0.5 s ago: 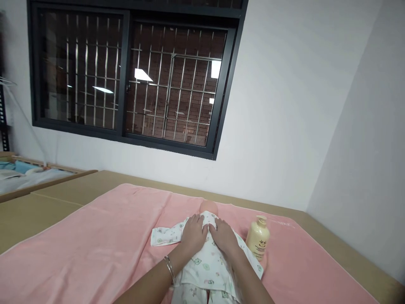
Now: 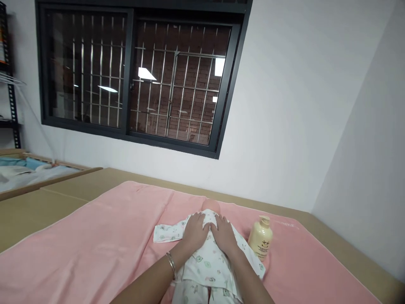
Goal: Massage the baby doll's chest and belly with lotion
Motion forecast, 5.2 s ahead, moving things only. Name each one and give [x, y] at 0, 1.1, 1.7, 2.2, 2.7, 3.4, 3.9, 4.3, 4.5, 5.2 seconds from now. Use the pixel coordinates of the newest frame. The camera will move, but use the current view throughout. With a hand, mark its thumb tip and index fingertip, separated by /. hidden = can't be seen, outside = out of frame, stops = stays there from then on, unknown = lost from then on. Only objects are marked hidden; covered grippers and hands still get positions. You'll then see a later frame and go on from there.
baby doll in white patterned pajamas: [209, 256] [213, 264] [209, 255] stops
left hand: [207, 222]/[206, 215] [211, 205]/[213, 202] [209, 221]/[204, 214] [209, 222]/[207, 216] [208, 222]/[207, 217] [206, 223]/[206, 219] [207, 222]/[204, 216] [207, 222]/[204, 215] [206, 221]/[205, 217] [206, 221]/[205, 221]
right hand: [213, 222]/[215, 215] [220, 220]/[224, 208] [216, 220]/[215, 219] [215, 222]/[215, 218] [216, 223]/[213, 218] [214, 223]/[214, 223] [215, 223]/[215, 216] [215, 224]/[216, 216] [215, 224]/[212, 218] [216, 223]/[215, 222]

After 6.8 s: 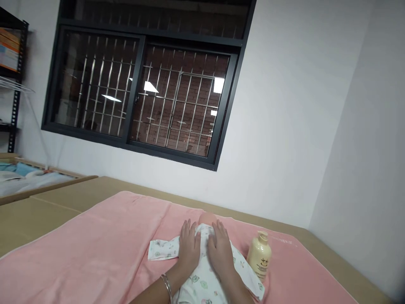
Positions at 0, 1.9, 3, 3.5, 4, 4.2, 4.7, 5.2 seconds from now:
baby doll in white patterned pajamas: [203, 274] [201, 263] [201, 263] [201, 263] [201, 263] [201, 263] [201, 263] [206, 265]
left hand: [197, 233]/[196, 223] [248, 229]/[257, 234] [206, 212]/[231, 222] [208, 213]/[230, 220] [215, 228]/[231, 229] [202, 222]/[221, 226] [204, 214]/[215, 216] [204, 230]/[201, 222]
right hand: [211, 237]/[212, 224] [256, 238]/[259, 229] [206, 260]/[209, 220] [204, 259]/[210, 219] [205, 279]/[212, 228] [189, 271]/[194, 240] [200, 252]/[205, 222] [210, 235]/[209, 225]

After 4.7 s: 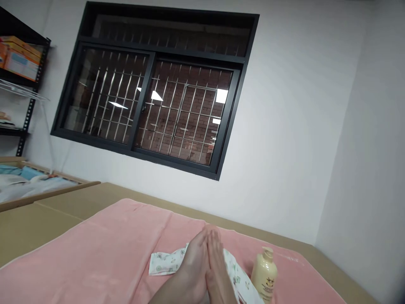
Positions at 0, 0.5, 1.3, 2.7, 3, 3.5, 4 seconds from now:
baby doll in white patterned pajamas: [206, 279] [209, 284] [208, 283] [206, 303] stops
left hand: [210, 228]/[220, 231] [207, 244]/[203, 235] [203, 247]/[203, 242] [209, 255]/[209, 245] [209, 254]/[206, 243] stops
right hand: [206, 270]/[210, 237] [213, 250]/[212, 239] [207, 260]/[200, 249] [218, 256]/[213, 254] [217, 254]/[214, 248] stops

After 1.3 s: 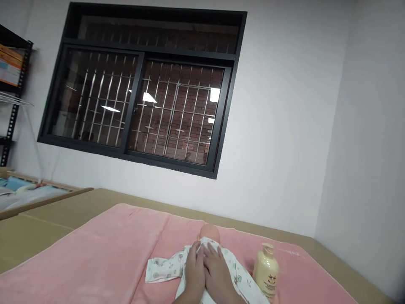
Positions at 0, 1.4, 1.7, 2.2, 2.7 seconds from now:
baby doll in white patterned pajamas: [208, 285] [209, 302] stops
left hand: [202, 247]/[202, 241] [208, 255]/[208, 245] stops
right hand: [206, 261]/[199, 249] [218, 255]/[213, 253] [216, 253]/[213, 247] stops

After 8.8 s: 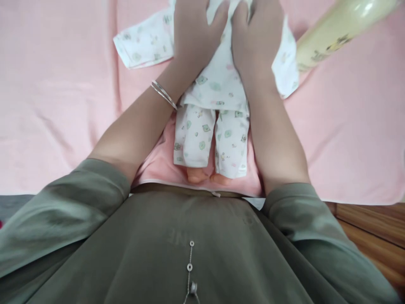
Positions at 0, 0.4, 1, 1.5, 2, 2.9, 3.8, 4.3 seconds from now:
baby doll in white patterned pajamas: [218, 76] [220, 82] [238, 43] [236, 25] [226, 80] [226, 87] [252, 101] [252, 101]
left hand: outside/[213, 14] outside [230, 2]/[235, 9] [224, 2]/outside outside outside outside outside
right hand: [246, 2]/[236, 11] [244, 6]/[245, 9] [254, 11]/outside [254, 8]/outside outside [233, 8]/outside outside outside

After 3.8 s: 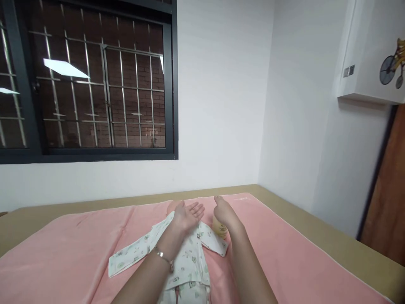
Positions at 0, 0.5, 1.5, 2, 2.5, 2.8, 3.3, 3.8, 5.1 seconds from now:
baby doll in white patterned pajamas: [187, 258] [187, 258] [187, 258] [187, 258] [187, 258] [187, 258] [175, 267] stops
left hand: [184, 200]/[196, 200] [192, 211]/[203, 215] [163, 210]/[184, 208] [153, 214]/[173, 211] [154, 215]/[166, 199] [143, 209]/[156, 198] [164, 215]/[169, 212] [165, 219]/[171, 222] [161, 220]/[169, 220]
right hand: [218, 207]/[214, 195] [218, 209]/[212, 199] [157, 229]/[162, 198] [147, 245]/[157, 202] [138, 256]/[144, 209] [145, 241]/[152, 209] [168, 222]/[168, 216] [177, 225]/[172, 220] [167, 238]/[158, 231]

